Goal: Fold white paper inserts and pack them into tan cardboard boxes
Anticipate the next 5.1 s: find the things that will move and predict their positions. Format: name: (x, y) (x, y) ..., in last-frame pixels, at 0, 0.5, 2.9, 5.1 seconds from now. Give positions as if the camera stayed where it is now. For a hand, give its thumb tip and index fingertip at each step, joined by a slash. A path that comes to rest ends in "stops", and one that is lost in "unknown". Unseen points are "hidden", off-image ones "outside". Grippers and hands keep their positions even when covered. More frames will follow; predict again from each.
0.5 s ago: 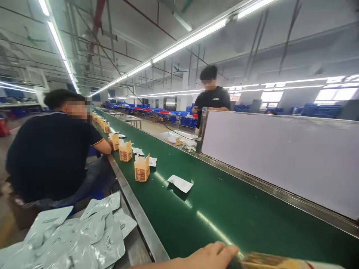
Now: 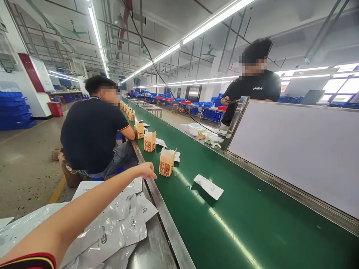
tan cardboard box: (167, 164) (175, 168) hidden hidden
tan cardboard box: (150, 142) (150, 142) (177, 160) hidden
tan cardboard box: (139, 131) (139, 131) (139, 131) (162, 154)
white paper insert: (176, 156) hidden (208, 175) hidden
white paper insert: (161, 143) (161, 143) (161, 143) (191, 178)
left hand: (160, 181)/(156, 173) (177, 177)/(176, 162) (173, 173)/(173, 159) (163, 169)/(157, 152)

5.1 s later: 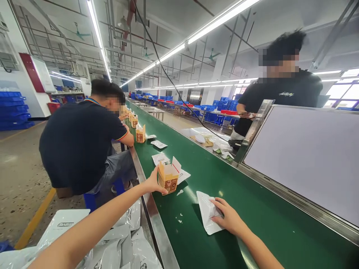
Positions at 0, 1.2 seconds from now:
tan cardboard box: (168, 177) outside
left hand: (167, 192)/(159, 167) outside

